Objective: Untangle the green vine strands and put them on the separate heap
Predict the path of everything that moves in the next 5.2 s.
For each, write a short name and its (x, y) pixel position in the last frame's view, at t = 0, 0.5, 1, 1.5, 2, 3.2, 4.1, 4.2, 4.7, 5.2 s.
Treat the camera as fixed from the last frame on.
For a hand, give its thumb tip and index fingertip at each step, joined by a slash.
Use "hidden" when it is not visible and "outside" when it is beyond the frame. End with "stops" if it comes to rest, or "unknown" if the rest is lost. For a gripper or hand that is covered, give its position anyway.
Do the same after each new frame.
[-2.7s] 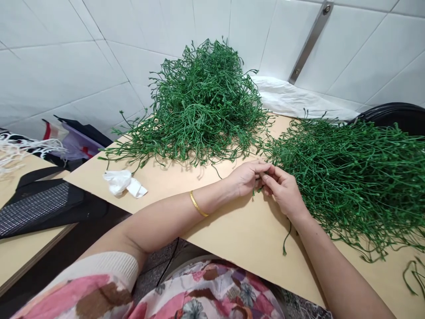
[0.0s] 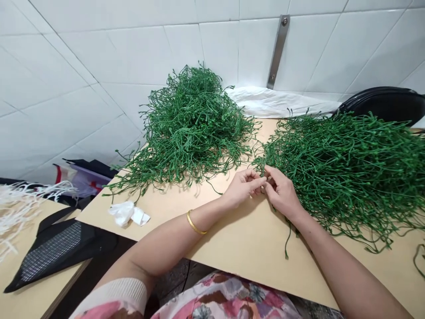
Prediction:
tangled green vine strands: (264, 182) (257, 176) (254, 176) (256, 180) (260, 183) (256, 190) (263, 183) stops
left hand: (267, 179)/(260, 183) (260, 174)/(253, 168) (254, 172)/(254, 175) (256, 172)/(251, 173) (258, 174)/(258, 177) (261, 176)/(252, 181) (261, 176)/(256, 180) (261, 176)/(256, 180) (260, 176)/(256, 183) (260, 182)/(273, 176)
right hand: (266, 182)/(259, 169) (265, 185)/(256, 168) (258, 185)/(254, 171) (265, 181)/(257, 178) (266, 181)/(263, 184) (260, 186)/(258, 187) (262, 183)/(258, 182) (262, 182)/(258, 182) (263, 185)/(256, 180) (269, 180)/(266, 186)

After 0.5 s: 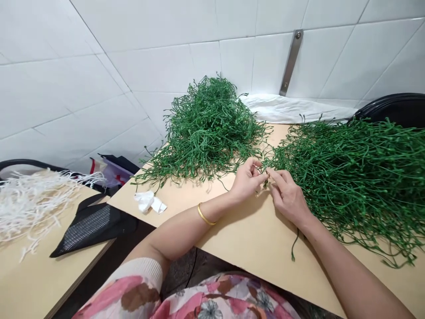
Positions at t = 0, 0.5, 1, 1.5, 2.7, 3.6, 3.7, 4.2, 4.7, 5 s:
tangled green vine strands: (266, 177) (263, 177) (265, 180) (268, 183) (265, 190) (272, 184) (272, 183) (272, 182) (275, 184) (276, 185)
left hand: (268, 175)/(262, 169) (263, 173)/(263, 176) (265, 173)/(260, 174) (267, 175)/(267, 178) (270, 177)/(261, 181) (270, 177)/(264, 180) (270, 177)/(264, 180) (269, 177)/(265, 183) (269, 182)/(281, 178) (269, 181)/(276, 186)
right hand: (273, 186)/(265, 170) (267, 186)/(263, 172) (274, 182)/(265, 179) (275, 182)/(271, 185) (268, 186)/(266, 187) (270, 184)/(267, 183) (271, 183)/(267, 183) (272, 186)/(264, 181) (277, 181)/(274, 187) (276, 182)/(275, 188)

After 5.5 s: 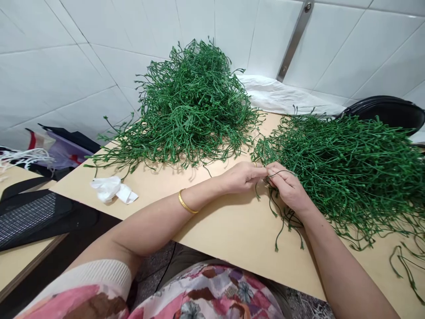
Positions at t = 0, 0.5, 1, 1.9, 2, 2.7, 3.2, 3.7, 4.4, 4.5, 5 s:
tangled green vine strands: (268, 183) (272, 185) (274, 184) (268, 176) (268, 176) (264, 187) (261, 186) (261, 184) (258, 184) (258, 183) (260, 186)
left hand: (258, 179)/(263, 187) (275, 177)/(274, 184) (256, 157)/(254, 164) (259, 172)/(262, 178) (260, 174)/(264, 181) (265, 181)/(261, 184) (258, 176)/(259, 182) (262, 180)/(262, 181) (259, 182)/(257, 182) (258, 182)/(257, 182) (259, 177)/(257, 180)
right hand: (271, 172)/(273, 185) (276, 171)/(280, 188) (283, 164)/(279, 166) (277, 172)/(266, 164) (274, 172)/(264, 165) (269, 180)/(261, 169) (264, 178)/(256, 169) (265, 174)/(263, 174) (265, 179)/(262, 181) (263, 179)/(261, 184) (265, 174)/(264, 179)

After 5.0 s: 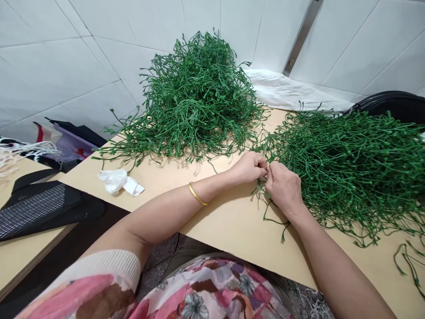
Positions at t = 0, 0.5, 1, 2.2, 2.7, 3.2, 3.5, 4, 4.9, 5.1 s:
tangled green vine strands: (264, 182) (264, 184) (265, 179) (268, 177) (265, 179) (264, 178) (268, 179) (270, 182) (255, 156) (254, 162)
left hand: (263, 173)/(262, 175) (260, 173)/(261, 177) (259, 174)/(263, 175) (266, 167)/(261, 172) (264, 169)/(263, 177) (267, 172)/(262, 177) (270, 171)/(265, 179) (275, 176)/(268, 184) (253, 149)/(253, 154) (251, 154)/(251, 159)
right hand: (270, 170)/(268, 175) (269, 173)/(269, 173) (269, 166)/(271, 176) (282, 161)/(279, 163) (271, 171)/(263, 164) (267, 169)/(261, 165) (272, 167)/(270, 174) (274, 168)/(278, 180) (339, 139)/(365, 128) (265, 210)/(263, 187)

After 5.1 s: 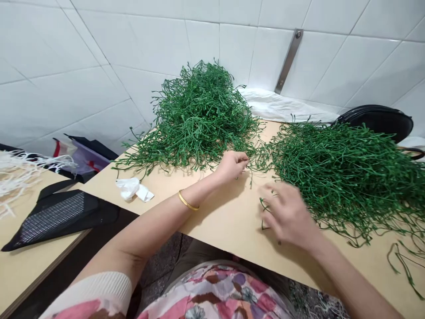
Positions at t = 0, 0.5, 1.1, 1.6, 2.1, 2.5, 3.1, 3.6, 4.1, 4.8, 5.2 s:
tangled green vine strands: (251, 168) (257, 158) (262, 167) (261, 178) (259, 178) (262, 181) (258, 177) (256, 181) (258, 183) (259, 179) (256, 180)
left hand: (248, 161)/(249, 166) (259, 159)/(257, 146) (259, 170)/(262, 155) (267, 172)/(263, 171) (265, 171)/(259, 172) (271, 172)/(259, 175) (267, 170)/(264, 173) (268, 170)/(257, 172) (269, 173)/(257, 179) (271, 171)/(258, 176) (270, 179)/(265, 183)
right hand: (262, 210)/(259, 190) (273, 190)/(273, 186) (269, 166)/(267, 163) (270, 172)/(264, 171) (267, 172)/(261, 173) (269, 172)/(266, 178) (286, 162)/(283, 172) (262, 175)/(263, 175) (266, 176)/(265, 177) (267, 175)/(263, 180) (267, 181)/(267, 189)

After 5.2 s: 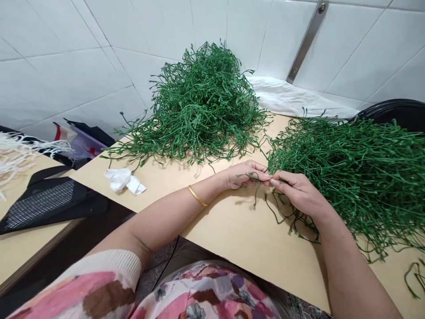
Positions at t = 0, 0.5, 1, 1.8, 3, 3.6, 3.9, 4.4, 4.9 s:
tangled green vine strands: (259, 180) (256, 168) (266, 178) (266, 179) (266, 174) (267, 174) (268, 176) (266, 179) (266, 179)
left hand: (275, 181)/(268, 184) (266, 161)/(260, 163) (274, 170)/(261, 171) (272, 168)/(261, 171) (268, 169)/(262, 169) (271, 170)/(264, 171) (271, 175)/(262, 176) (271, 179)/(260, 176) (268, 181)/(264, 179)
right hand: (272, 183)/(270, 192) (286, 163)/(283, 170) (262, 178)/(261, 171) (261, 177)/(270, 184) (270, 169)/(272, 179) (272, 171)/(271, 176) (272, 170)/(274, 175) (265, 182)/(266, 175) (270, 176)/(267, 177)

